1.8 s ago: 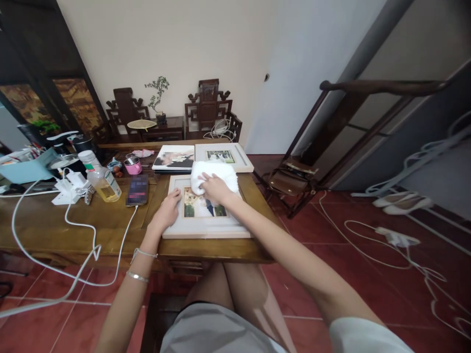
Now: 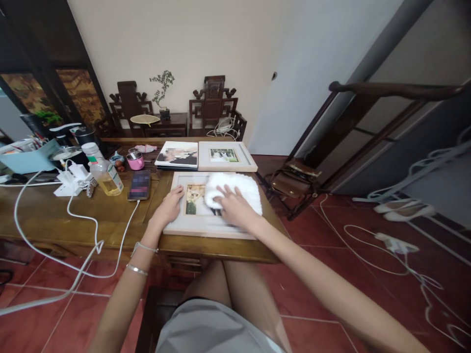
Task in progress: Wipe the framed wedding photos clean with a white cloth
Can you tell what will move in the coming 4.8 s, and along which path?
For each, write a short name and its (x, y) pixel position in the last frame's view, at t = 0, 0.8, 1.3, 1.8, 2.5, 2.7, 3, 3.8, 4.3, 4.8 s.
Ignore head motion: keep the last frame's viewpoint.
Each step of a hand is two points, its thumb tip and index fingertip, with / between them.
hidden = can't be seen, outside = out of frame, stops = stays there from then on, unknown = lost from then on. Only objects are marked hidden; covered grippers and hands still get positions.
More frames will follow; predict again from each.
white cloth: (233, 193) (222, 191) (212, 212) (200, 176) (196, 182) (198, 200) (204, 213) (231, 183) (246, 165) (225, 214)
left hand: (174, 202)/(187, 192) (174, 202)/(187, 191) (176, 201)/(186, 189) (182, 191)/(180, 176) (178, 187)/(175, 174) (173, 184)/(177, 177) (180, 191)/(183, 184) (178, 200)/(188, 192) (180, 197)/(187, 191) (178, 201)/(187, 191)
right hand: (224, 208)/(213, 199) (219, 207)/(203, 202) (219, 230)/(196, 230) (191, 192)/(182, 187) (191, 199)/(177, 196) (195, 218)/(182, 218) (199, 235)/(184, 231) (227, 200)/(215, 197) (243, 187)/(229, 184) (230, 234)/(209, 233)

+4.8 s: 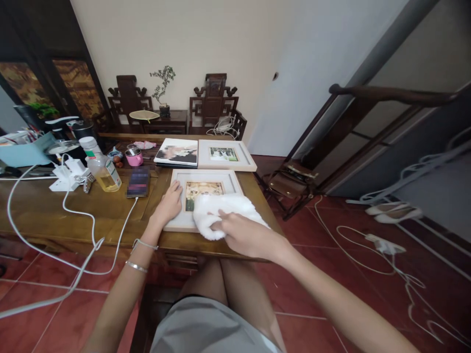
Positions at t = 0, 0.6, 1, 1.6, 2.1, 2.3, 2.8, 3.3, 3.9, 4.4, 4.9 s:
white cloth: (224, 213) (206, 193) (214, 154) (239, 168) (257, 208) (247, 185) (266, 220) (221, 217) (204, 219) (227, 172) (227, 207)
right hand: (229, 233)/(208, 231) (212, 209)/(191, 210) (208, 175)/(198, 171) (234, 181)/(224, 181) (261, 222)/(242, 222) (246, 196)/(231, 193) (265, 243)/(243, 239) (212, 242)/(200, 235) (187, 240)/(181, 236) (217, 188)/(209, 185) (234, 224)/(219, 230)

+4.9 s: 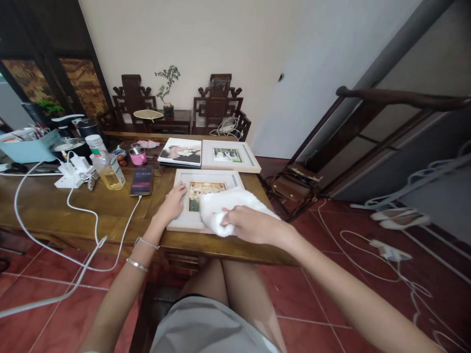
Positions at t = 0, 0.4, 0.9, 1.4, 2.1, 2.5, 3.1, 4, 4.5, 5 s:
white cloth: (231, 208) (237, 177) (234, 163) (235, 212) (233, 209) (221, 180) (230, 205) (265, 205) (216, 170) (245, 173)
right hand: (237, 225)/(222, 230) (233, 193)/(222, 190) (235, 181)/(224, 179) (242, 230)/(226, 231) (235, 226)/(214, 226) (213, 196)/(201, 189) (231, 225)/(214, 227) (258, 217)/(245, 221) (205, 185)/(199, 180) (238, 183)/(228, 182)

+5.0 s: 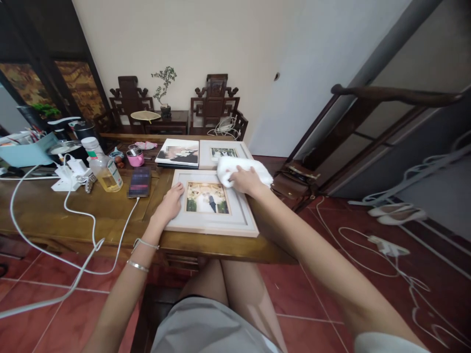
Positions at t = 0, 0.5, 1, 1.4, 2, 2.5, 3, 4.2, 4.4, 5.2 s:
white cloth: (242, 173) (251, 211) (237, 187) (223, 225) (242, 196) (189, 172) (241, 178) (238, 214) (212, 213) (233, 195)
right hand: (236, 183)/(226, 182) (260, 221)/(239, 217) (244, 203)/(225, 200) (223, 252)/(202, 243) (264, 211)/(244, 207) (187, 183)/(178, 182) (249, 191)/(233, 192) (232, 235)/(215, 228) (212, 238)/(196, 229) (235, 213)/(220, 212)

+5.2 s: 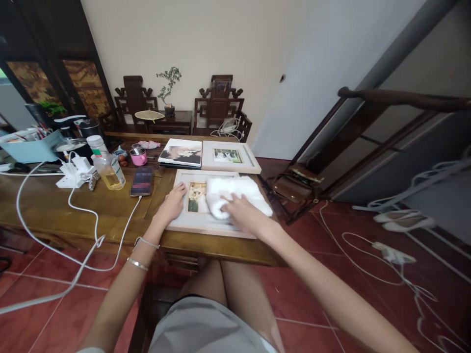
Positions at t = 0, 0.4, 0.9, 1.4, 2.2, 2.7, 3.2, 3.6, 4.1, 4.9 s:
white cloth: (235, 196) (236, 196) (237, 208) (228, 174) (223, 175) (208, 210) (241, 184) (192, 173) (246, 185) (222, 211)
left hand: (177, 200)/(190, 190) (177, 201)/(191, 191) (177, 201)/(190, 189) (177, 201)/(190, 190) (183, 197)/(190, 188) (186, 188)/(188, 182) (183, 198)/(191, 191) (178, 199)/(193, 190) stops
right hand: (237, 214)/(221, 213) (235, 213)/(219, 204) (236, 222)/(218, 221) (224, 192)/(211, 185) (214, 192)/(203, 186) (214, 228)/(193, 228) (237, 196)/(224, 191) (188, 184)/(181, 182) (244, 199)/(230, 199) (221, 233)/(203, 226)

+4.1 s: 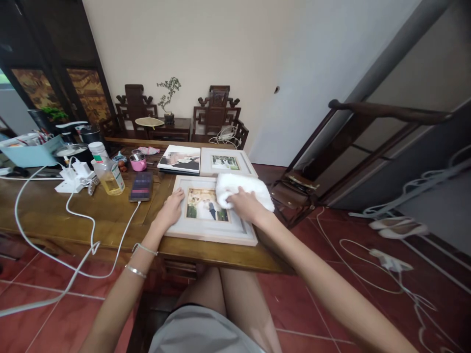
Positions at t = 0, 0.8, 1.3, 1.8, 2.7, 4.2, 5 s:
white cloth: (243, 191) (220, 217) (235, 181) (199, 198) (246, 232) (243, 232) (239, 236)
white framed wedding photo with golden background: (209, 208) (208, 207) (209, 208) (208, 208) (202, 209) (229, 155) (228, 156)
left hand: (177, 205)/(188, 194) (177, 204)/(189, 194) (177, 205)/(189, 195) (177, 191)/(179, 182) (180, 204)/(169, 194) (208, 154)/(203, 157) (179, 158)/(167, 155)
right hand: (241, 205)/(227, 205) (219, 239)/(200, 231) (228, 196)/(218, 190) (195, 213)/(182, 206) (268, 255)/(253, 262) (253, 159)/(253, 163) (255, 209)/(244, 190)

